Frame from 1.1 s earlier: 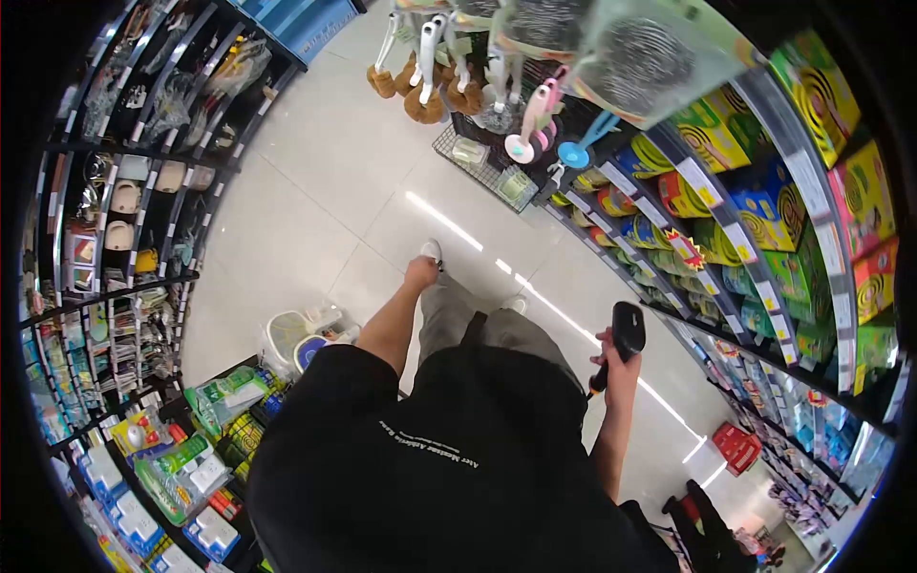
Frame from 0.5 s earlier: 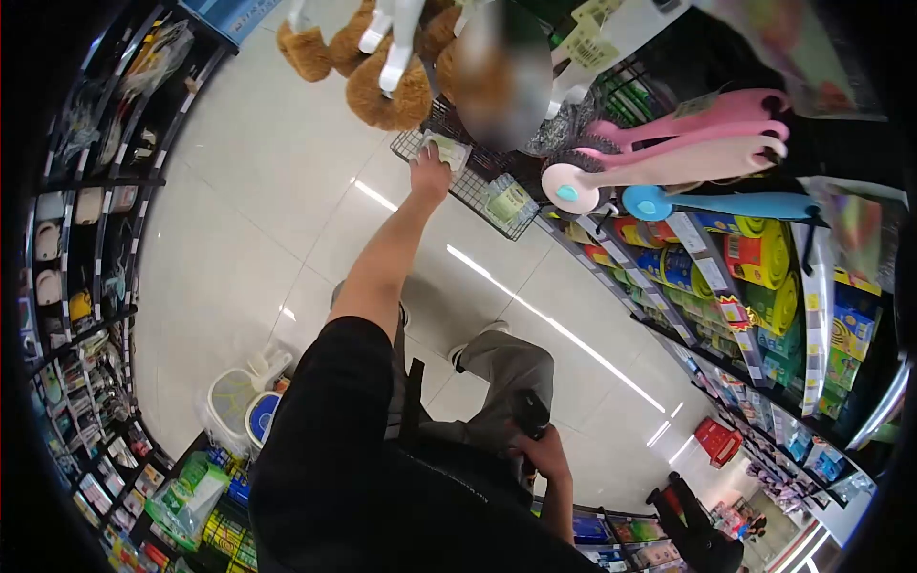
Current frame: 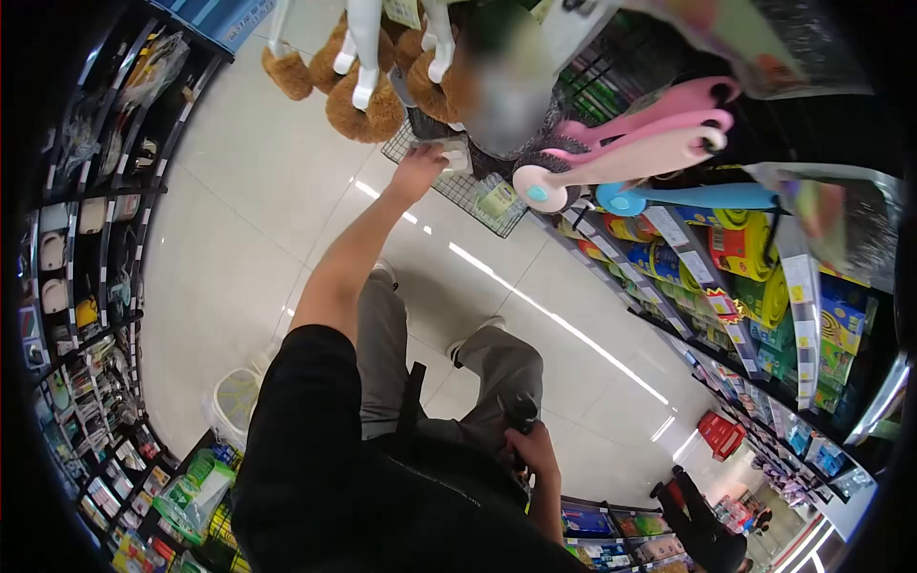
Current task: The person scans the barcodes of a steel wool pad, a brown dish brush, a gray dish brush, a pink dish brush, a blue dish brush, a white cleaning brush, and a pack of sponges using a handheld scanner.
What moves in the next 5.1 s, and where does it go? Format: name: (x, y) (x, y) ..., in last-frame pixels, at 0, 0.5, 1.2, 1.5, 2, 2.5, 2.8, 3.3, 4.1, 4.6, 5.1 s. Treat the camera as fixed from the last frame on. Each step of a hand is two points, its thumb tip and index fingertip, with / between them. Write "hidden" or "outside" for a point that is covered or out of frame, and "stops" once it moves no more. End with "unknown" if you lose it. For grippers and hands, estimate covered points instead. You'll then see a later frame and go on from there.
black handheld barcode scanner: (520, 414) (617, 431) (729, 485) (752, 513) (749, 533) outside outside (743, 550) (750, 528) (762, 537) outside
pack of sponges with white handle: (449, 155) (526, 361) outside outside hidden hidden hidden hidden outside hidden hidden
left hand: (433, 169)/(442, 163) (445, 332)/(452, 321) outside/(598, 513) outside/(644, 555) outside outside/(392, 513) outside/(454, 519) outside outside unknown
right hand: (509, 434)/(505, 427) (596, 465)/(593, 449) (708, 519)/(716, 464) (699, 566)/(742, 489) outside/(738, 488) outside outside outside/(709, 565) (693, 562)/(727, 529) outside/(734, 546) outside

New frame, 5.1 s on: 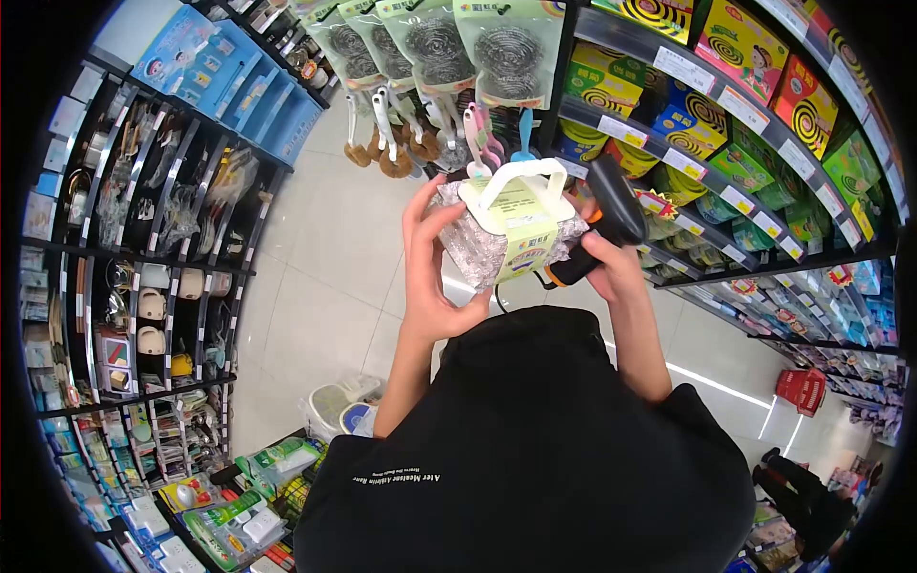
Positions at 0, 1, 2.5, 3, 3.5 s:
black handheld barcode scanner: (612, 205) (611, 224) (603, 247) (592, 243) (600, 249)
pack of sponges with white handle: (512, 229) (531, 267) (526, 290) (524, 281) (519, 295)
left hand: (487, 282)/(448, 194) (493, 246)/(488, 225) (465, 249)/(497, 251) (468, 255)/(505, 255) (485, 277)/(513, 264)
right hand: (586, 237)/(584, 210) (586, 250)/(576, 229) (574, 291)/(583, 261) (566, 282)/(576, 259) (570, 280)/(579, 264)

